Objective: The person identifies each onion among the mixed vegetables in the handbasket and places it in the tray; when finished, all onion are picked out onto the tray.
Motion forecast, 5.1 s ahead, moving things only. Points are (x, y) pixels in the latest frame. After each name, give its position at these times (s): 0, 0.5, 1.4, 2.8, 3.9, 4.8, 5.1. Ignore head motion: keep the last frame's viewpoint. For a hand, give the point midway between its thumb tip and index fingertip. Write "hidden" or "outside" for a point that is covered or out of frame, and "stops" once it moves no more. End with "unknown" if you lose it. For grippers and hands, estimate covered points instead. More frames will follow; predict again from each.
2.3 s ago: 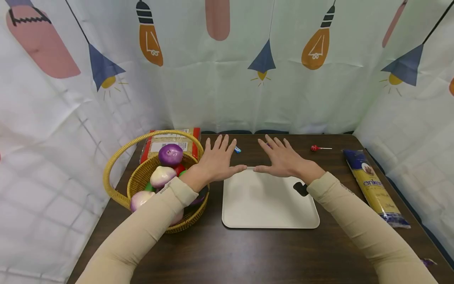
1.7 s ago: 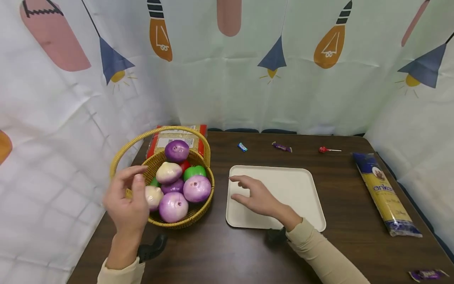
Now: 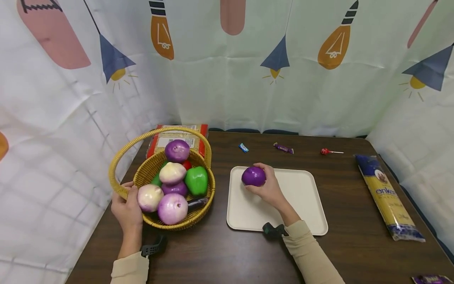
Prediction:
purple onion: (253, 177) (246, 178) (242, 180) stops
white onion: (172, 173) (172, 173) (172, 173) (171, 174) (256, 170) (274, 182) (273, 181)
right hand: (244, 177) (239, 180) (242, 171) (160, 174) (249, 171) (269, 182) (268, 180)

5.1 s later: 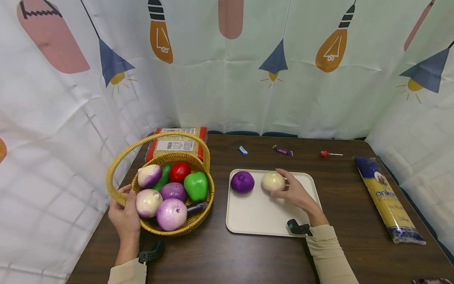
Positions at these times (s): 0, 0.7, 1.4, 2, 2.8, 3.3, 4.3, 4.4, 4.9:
purple onion: (172, 215) (172, 215) (170, 214) (173, 208) (254, 183) (293, 174) (302, 185) stops
right hand: (268, 183) (245, 174) (161, 209) (159, 213) (244, 183) (288, 176) (299, 188) (299, 188) (305, 176)

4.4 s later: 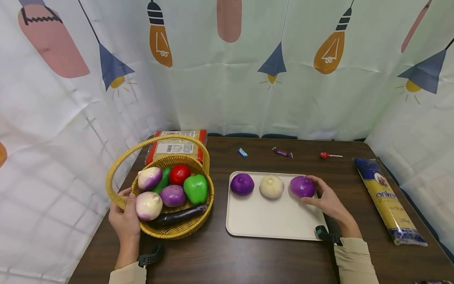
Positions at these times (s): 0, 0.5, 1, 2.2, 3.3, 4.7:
white and purple onion: (148, 206) (148, 206) (148, 206) (147, 206) (218, 199) (243, 212)
right hand: (299, 189) (305, 178) (221, 190) (134, 206) (208, 199) (237, 214)

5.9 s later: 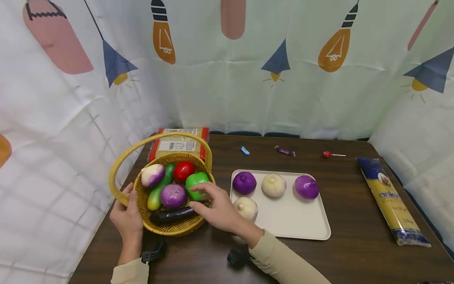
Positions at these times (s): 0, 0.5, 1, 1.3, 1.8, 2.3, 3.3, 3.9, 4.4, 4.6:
white and purple onion: (152, 175) (152, 175) (153, 174) (153, 174) (151, 177) (153, 178) (236, 189) (283, 200) (280, 212) (279, 212)
right hand: (183, 198) (147, 177) (140, 169) (139, 172) (138, 176) (144, 179) (227, 190) (277, 201) (274, 213) (274, 214)

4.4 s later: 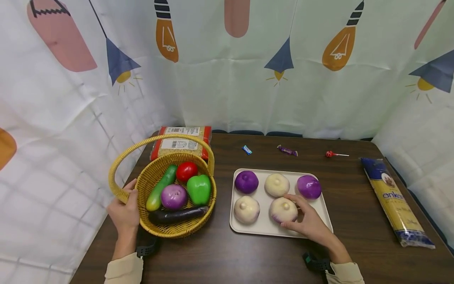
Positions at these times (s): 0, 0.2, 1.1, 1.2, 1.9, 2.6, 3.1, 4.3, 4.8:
white and purple onion: (174, 197) (174, 197) (174, 197) (174, 197) (172, 198) (166, 198) (167, 200) (277, 191) (313, 198)
right hand: (277, 212) (276, 213) (272, 194) (245, 197) (161, 199) (152, 200) (153, 201) (267, 190) (306, 196)

